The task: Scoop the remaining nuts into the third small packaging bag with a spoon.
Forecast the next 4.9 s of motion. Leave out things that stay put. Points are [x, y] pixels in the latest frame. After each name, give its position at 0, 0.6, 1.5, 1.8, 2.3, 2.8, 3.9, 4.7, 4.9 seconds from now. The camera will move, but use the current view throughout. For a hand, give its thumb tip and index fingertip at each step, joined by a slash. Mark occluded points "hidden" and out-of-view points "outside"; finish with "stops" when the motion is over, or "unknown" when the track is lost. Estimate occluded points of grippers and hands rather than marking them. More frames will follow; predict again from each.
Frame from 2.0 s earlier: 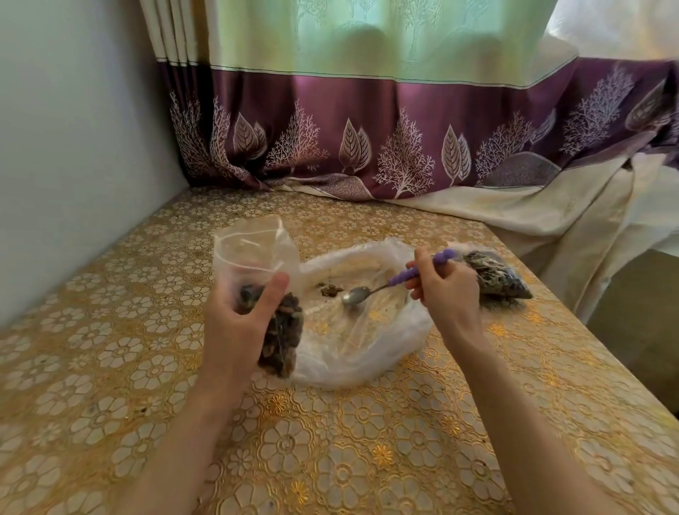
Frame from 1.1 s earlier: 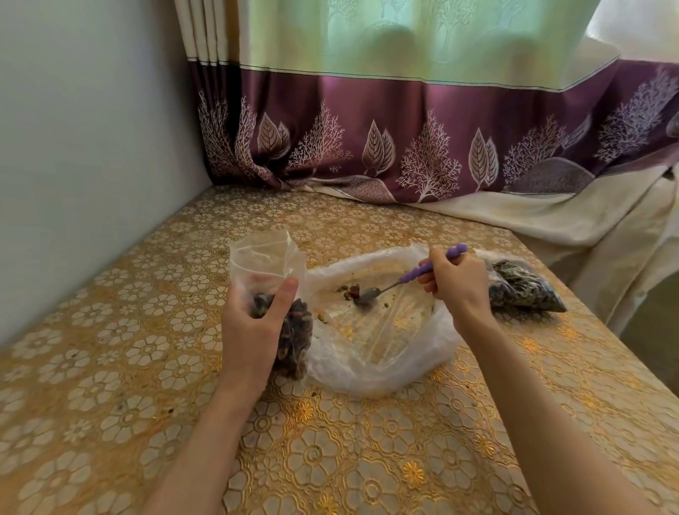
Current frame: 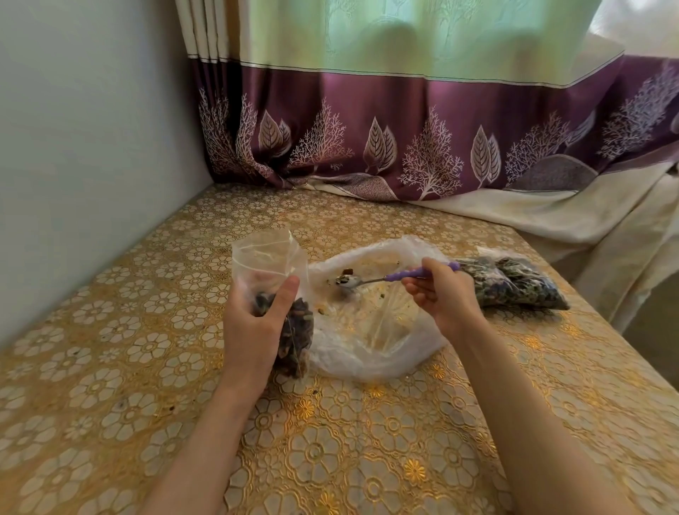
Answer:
spoon with purple handle: [396, 277] [387, 261] [395, 225] [373, 214] [378, 205] [386, 269] [300, 288] [290, 293] [291, 291]
small clear zip bag of nuts: [278, 303] [279, 304] [290, 317] [292, 316] [279, 311] [259, 311] [184, 318] [190, 313] [190, 313]
large translucent white plastic bag: [375, 309] [375, 309] [375, 309] [375, 309] [375, 309] [375, 309] [288, 330] stops
left hand: [299, 277]/[287, 269] [300, 278]/[288, 271] [316, 293]/[297, 283] [317, 293]/[298, 284] [302, 285]/[287, 275] [281, 270]/[276, 272] [215, 280]/[208, 281] [213, 277]/[207, 274] [212, 275]/[207, 272]
right hand: [420, 270]/[408, 275] [407, 243]/[388, 262] [431, 201]/[412, 218] [407, 182]/[389, 208] [415, 180]/[392, 200] [391, 235]/[385, 263] [311, 255]/[301, 289] [309, 277]/[290, 294] [309, 277]/[290, 293]

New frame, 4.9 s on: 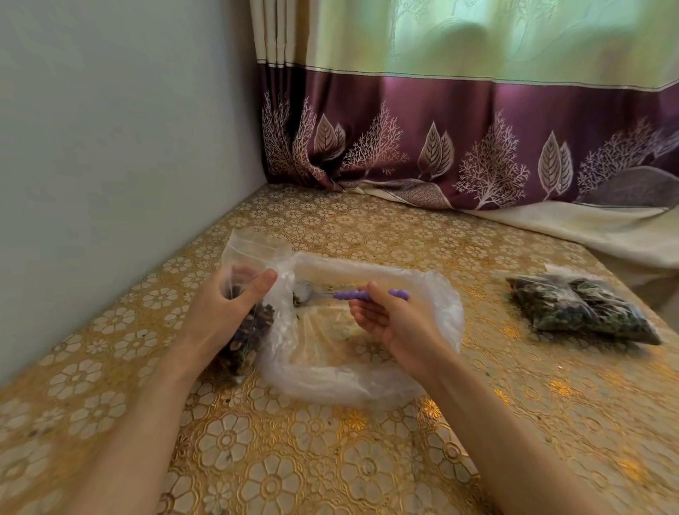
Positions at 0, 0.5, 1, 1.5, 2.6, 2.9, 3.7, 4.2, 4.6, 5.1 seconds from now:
spoon with purple handle: [347, 295] [362, 293] [376, 281] [346, 243] [398, 280] [387, 282] [356, 235] [373, 282] [370, 291] [372, 285]
small clear zip bag of nuts: [249, 308] [250, 307] [254, 308] [262, 312] [266, 310] stops
left hand: [274, 272]/[266, 268] [274, 273]/[270, 268] [280, 277]/[269, 268] [293, 286]/[276, 275] [294, 285]/[274, 272] [293, 285]/[274, 270] [300, 280]/[275, 272] [299, 282]/[276, 271] stops
right hand: [365, 282]/[347, 297] [390, 281]/[369, 297] [401, 265]/[379, 281] [370, 229]/[348, 242] [418, 258]/[398, 281] [413, 269]/[396, 282] [388, 232]/[370, 230] [393, 261]/[377, 281] [392, 258]/[375, 292] [397, 271]/[378, 287]

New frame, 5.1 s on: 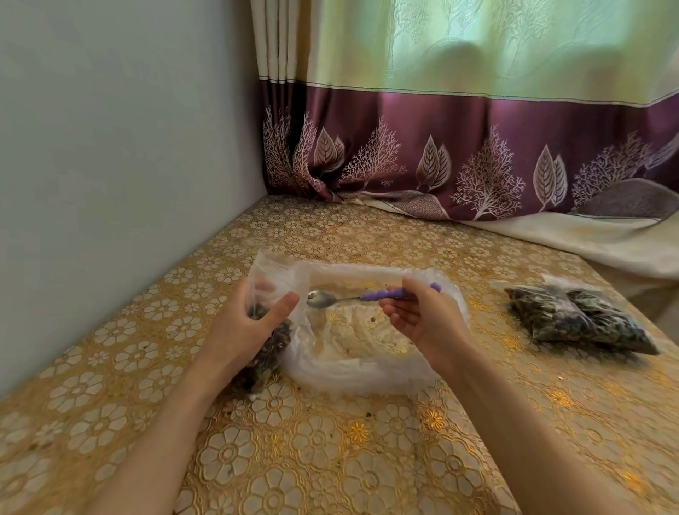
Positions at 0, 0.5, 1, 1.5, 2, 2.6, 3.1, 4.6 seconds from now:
spoon with purple handle: [372, 296] [360, 246] [452, 259] [493, 334] [527, 253] [566, 273] [588, 275] [429, 347]
small clear zip bag of nuts: [269, 323] [273, 321] [252, 307] [244, 303] stops
large translucent white plastic bag: [371, 328] [371, 328] [371, 328] [371, 328] [432, 330] [481, 363] [508, 371] [546, 371]
left hand: [296, 295]/[277, 285] [305, 293]/[279, 284] [276, 277]/[257, 273] [267, 278]/[230, 259] [401, 323]/[409, 305] [439, 368]/[442, 350] [421, 361]/[441, 354] [361, 265]/[384, 259]
right hand: [397, 282]/[378, 298] [391, 231]/[369, 236] [495, 205]/[468, 243] [420, 291]/[438, 301] [499, 276]/[504, 269] [490, 270]/[513, 283] [509, 265]/[534, 280] [400, 342]/[382, 345]

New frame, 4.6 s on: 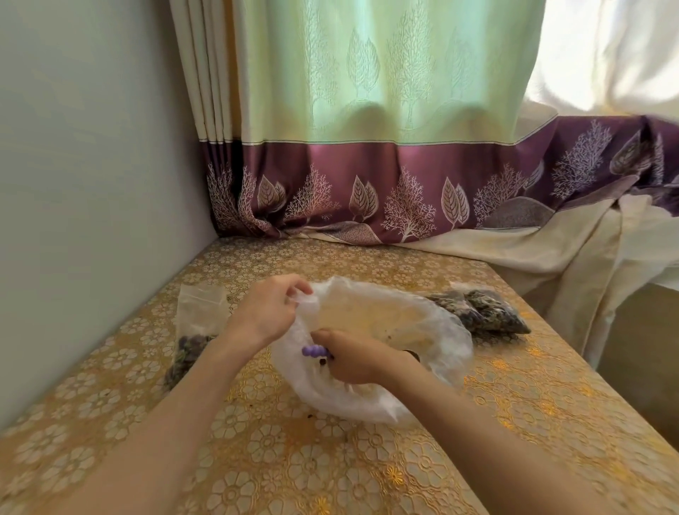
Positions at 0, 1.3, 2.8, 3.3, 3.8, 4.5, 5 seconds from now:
spoon with purple handle: [355, 354] [403, 345] [402, 342] [404, 331] [405, 323] [369, 296] [292, 267]
large translucent white plastic bag: [369, 348] [342, 344] [370, 325] [365, 320] [339, 330] [362, 357] [362, 357]
left hand: [292, 295]/[310, 288] [277, 289]/[255, 269] [336, 257]/[336, 236] [309, 255]/[306, 241] [276, 269]/[274, 259] [227, 308]/[206, 288] [237, 346]/[201, 318]
right hand: [332, 354]/[318, 359] [409, 300]/[402, 346] [416, 331]/[402, 342] [416, 323]/[404, 333] [421, 314]/[405, 325] [388, 283]/[371, 297] [319, 248]/[295, 269]

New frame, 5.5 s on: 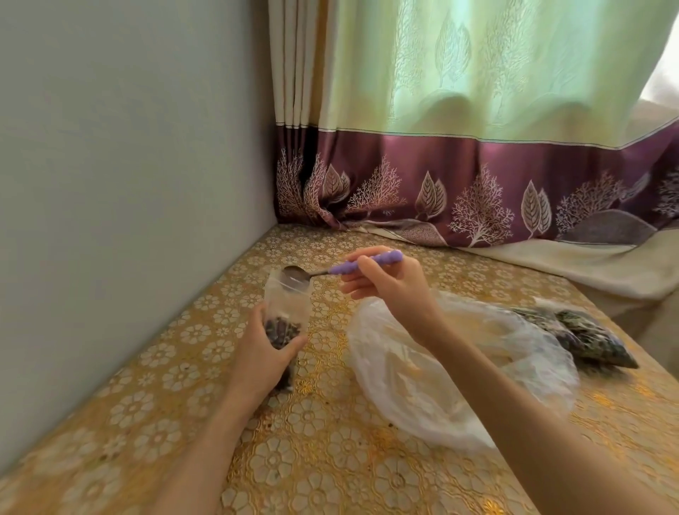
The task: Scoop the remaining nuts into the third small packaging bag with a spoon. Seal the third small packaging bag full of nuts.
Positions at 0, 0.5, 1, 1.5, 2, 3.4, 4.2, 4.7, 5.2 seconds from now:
spoon with purple handle: [342, 269] [478, 292] [439, 329] [404, 316] [457, 345] stops
small clear zip bag of nuts: [284, 325] [298, 331] [322, 344] [326, 344] [391, 356] [451, 393] [470, 394] [483, 402] [485, 406]
large translucent white plastic bag: [458, 368] [458, 368] [429, 349] [411, 324] [445, 335] stops
left hand: [311, 336]/[277, 304] [317, 328]/[292, 299] [333, 340]/[314, 311] [335, 361]/[321, 308] [393, 381]/[361, 309] [482, 364]/[462, 293] [442, 378]/[420, 321] [432, 352]/[435, 343] [406, 336]/[412, 327]
right hand: [358, 260]/[345, 263] [510, 280]/[476, 297] [445, 326]/[428, 329] [429, 316]/[430, 319] [412, 384]/[402, 347] [431, 388]/[425, 366] [452, 383]/[428, 365] [453, 370]/[439, 369] [485, 344]/[469, 338]

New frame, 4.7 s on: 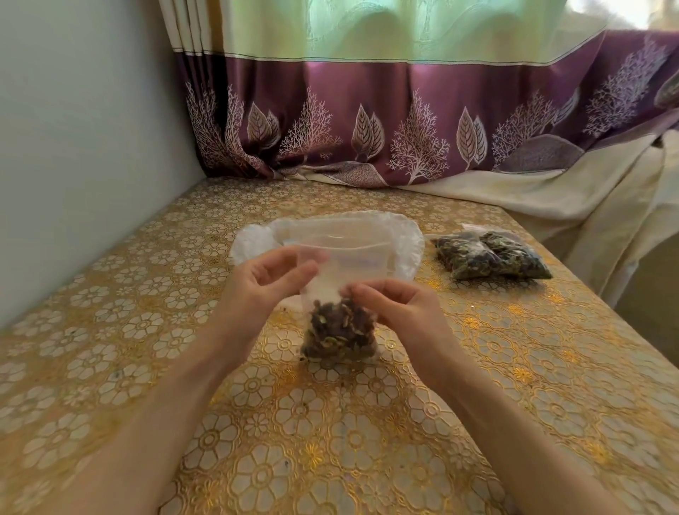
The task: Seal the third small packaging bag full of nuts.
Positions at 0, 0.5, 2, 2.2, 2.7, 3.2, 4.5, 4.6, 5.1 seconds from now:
left hand: [320, 272]/[331, 265] [296, 259]/[310, 252] [307, 261]/[313, 263] [308, 260]/[318, 259] [325, 267]/[322, 264] [328, 269]/[334, 269] [341, 285]/[349, 274] [342, 286]/[347, 277] [306, 269]/[302, 276]
right hand: [352, 291]/[343, 293] [379, 257]/[366, 256] [370, 255]/[367, 261] [372, 254]/[363, 260] [361, 262]/[363, 261] [358, 265]/[354, 264] [341, 281]/[338, 281] [340, 281]/[340, 282] [377, 264]/[372, 265]

